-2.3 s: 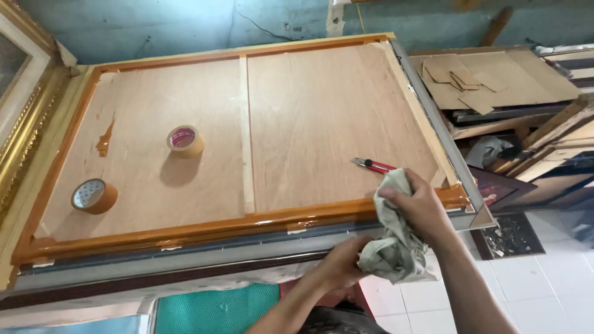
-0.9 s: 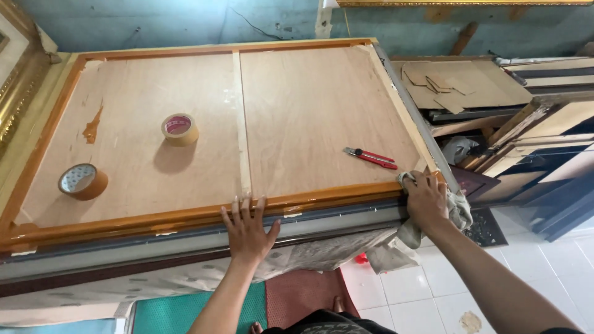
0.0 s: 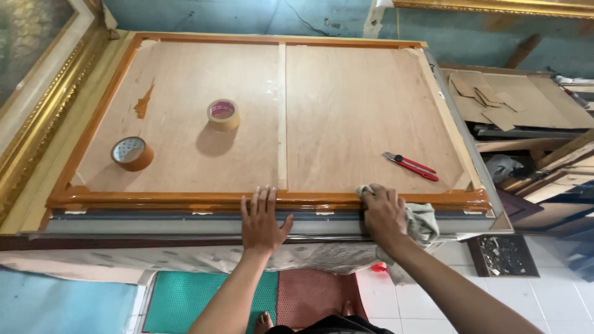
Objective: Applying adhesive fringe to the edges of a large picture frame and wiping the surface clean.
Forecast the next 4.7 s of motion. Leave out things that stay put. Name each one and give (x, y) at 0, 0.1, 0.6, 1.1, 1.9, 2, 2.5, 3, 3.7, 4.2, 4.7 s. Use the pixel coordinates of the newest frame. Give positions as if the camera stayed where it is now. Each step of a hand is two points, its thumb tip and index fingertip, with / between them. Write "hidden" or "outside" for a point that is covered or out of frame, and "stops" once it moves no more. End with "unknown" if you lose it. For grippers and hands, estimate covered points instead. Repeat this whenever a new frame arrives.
pale grey cloth rag: (416, 221) (386, 219) (378, 220) (367, 220) (474, 230) (497, 227) (383, 218) (386, 226) (509, 233) (495, 224) (533, 232)
left hand: (292, 216)/(277, 189) (291, 216)/(275, 188) (292, 215)/(275, 187) (291, 215)/(275, 187) (291, 214)/(278, 190) (291, 214)/(279, 189) (290, 213)/(277, 188) (286, 213)/(276, 187) (378, 213)/(368, 189) (430, 210)/(415, 190) (451, 214)/(438, 192)
right hand: (371, 209)/(363, 194) (339, 207)/(331, 194) (332, 207)/(329, 192) (323, 203)/(319, 192) (434, 202)/(422, 194) (456, 200)/(443, 192) (336, 200)/(330, 193) (345, 205)/(335, 195) (474, 208)/(459, 190) (447, 198)/(438, 190) (484, 210)/(477, 195)

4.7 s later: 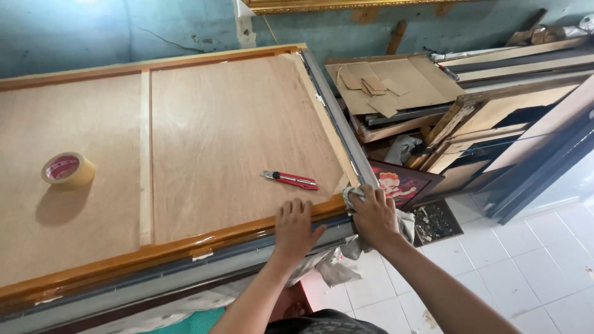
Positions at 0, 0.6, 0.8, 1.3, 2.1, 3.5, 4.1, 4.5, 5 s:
pale grey cloth rag: (401, 225) (400, 219) (395, 225) (388, 229) (349, 197) (354, 197) (343, 244) (342, 238) (208, 264)
left hand: (325, 227)/(308, 208) (334, 214)/(314, 203) (332, 213)/(313, 203) (334, 216)/(314, 204) (332, 217)/(312, 203) (324, 219)/(313, 203) (261, 247)/(254, 223) (260, 250)/(246, 223) (92, 319)/(57, 304)
right hand: (359, 212)/(352, 198) (357, 207)/(350, 195) (354, 205)/(348, 193) (348, 208)/(346, 197) (353, 213)/(346, 201) (359, 213)/(353, 200) (281, 235)/(279, 226) (281, 231)/(282, 225) (123, 265)/(122, 260)

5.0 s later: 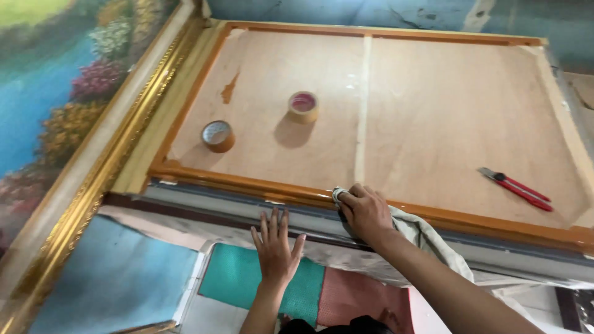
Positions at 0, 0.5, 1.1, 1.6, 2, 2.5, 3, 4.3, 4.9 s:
pale grey cloth rag: (422, 237) (313, 204) (218, 174) (256, 22) (305, 154) (285, 161) (255, 160) (262, 162) (270, 165)
left hand: (304, 235)/(286, 211) (202, 232)/(193, 218) (196, 191)/(175, 176) (138, 93)/(128, 75) (160, 158)/(148, 144) (160, 173)/(144, 143) (156, 176)/(143, 143) (131, 157)/(139, 142) (145, 157)/(139, 142)
right hand: (340, 203)/(340, 199) (223, 185)/(224, 184) (126, 154)/(129, 151) outside (221, 178)/(216, 176) (189, 174)/(187, 174) (146, 168)/(144, 165) (160, 175)/(160, 172) (184, 181)/(185, 175)

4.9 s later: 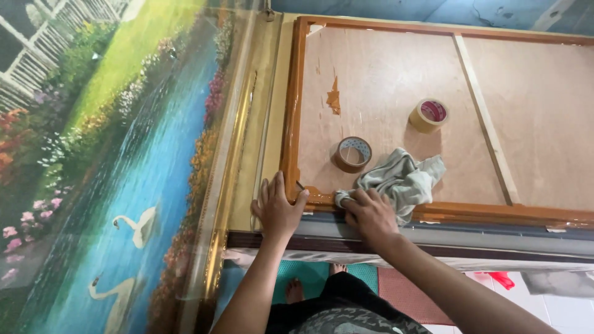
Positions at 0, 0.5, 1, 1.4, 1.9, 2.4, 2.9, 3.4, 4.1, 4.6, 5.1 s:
pale grey cloth rag: (399, 181) (427, 188) (420, 85) (372, 87) stops
brown packing tape roll: (353, 154) (353, 154) (352, 153) (350, 156) (354, 174) (388, 193) (496, 218) (547, 233) (536, 214) (563, 196) (562, 191)
left hand: (306, 191)/(280, 172) (289, 185)/(282, 174) (349, 173)/(353, 156) (355, 165)/(354, 161) (358, 191)/(363, 173) (401, 215)/(397, 193) (528, 245)/(531, 226) outside/(587, 227) (579, 231)/(565, 204) outside outside
right hand: (346, 213)/(345, 206) (387, 221)/(385, 208) (445, 79)/(447, 85) (379, 125)/(374, 123) (358, 186)/(356, 151) (399, 210)/(403, 203) (533, 213)/(488, 207) (571, 242)/(556, 217) (571, 207)/(555, 198) outside (592, 212)/outside

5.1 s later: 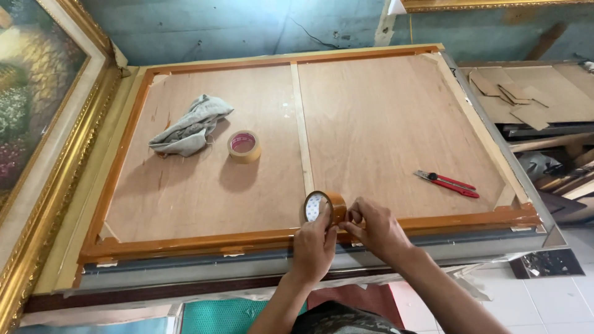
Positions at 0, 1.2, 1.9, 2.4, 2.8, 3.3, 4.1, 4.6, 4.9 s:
brown packing tape roll: (325, 209) (400, 228) (420, 246) (396, 255) (420, 253) (432, 250) (431, 248) (433, 247) (436, 248)
left hand: (336, 225)/(329, 200) (412, 249)/(409, 234) (413, 266)/(421, 246) (408, 271)/(396, 246) (436, 266)/(425, 241) (445, 259)/(436, 242) (444, 257)/(433, 240) (445, 255)/(435, 239) (450, 255)/(439, 240)
right hand: (345, 227)/(360, 222) (432, 240)/(426, 233) (444, 241)/(442, 242) (552, 231)/(551, 234) (567, 230)/(565, 235) (559, 231)/(562, 234) (564, 232)/(565, 235) (561, 233)/(563, 235) (567, 234)/(568, 238)

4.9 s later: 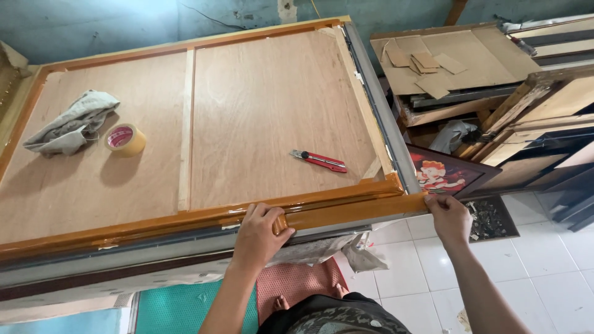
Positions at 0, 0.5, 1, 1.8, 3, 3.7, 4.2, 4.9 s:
left hand: (290, 228)/(283, 215) (287, 228)/(280, 213) (286, 228)/(279, 213) (287, 225)/(279, 212) (290, 223)/(279, 211) (291, 223)/(280, 211) (290, 222)/(279, 211) (278, 234)/(269, 211)
right hand: (426, 199)/(431, 203) (423, 198)/(429, 200) (424, 198)/(438, 197) (400, 210)/(399, 204) (399, 209)/(404, 201) (409, 196)/(417, 201) (427, 196)/(427, 206) (349, 228)/(352, 206)

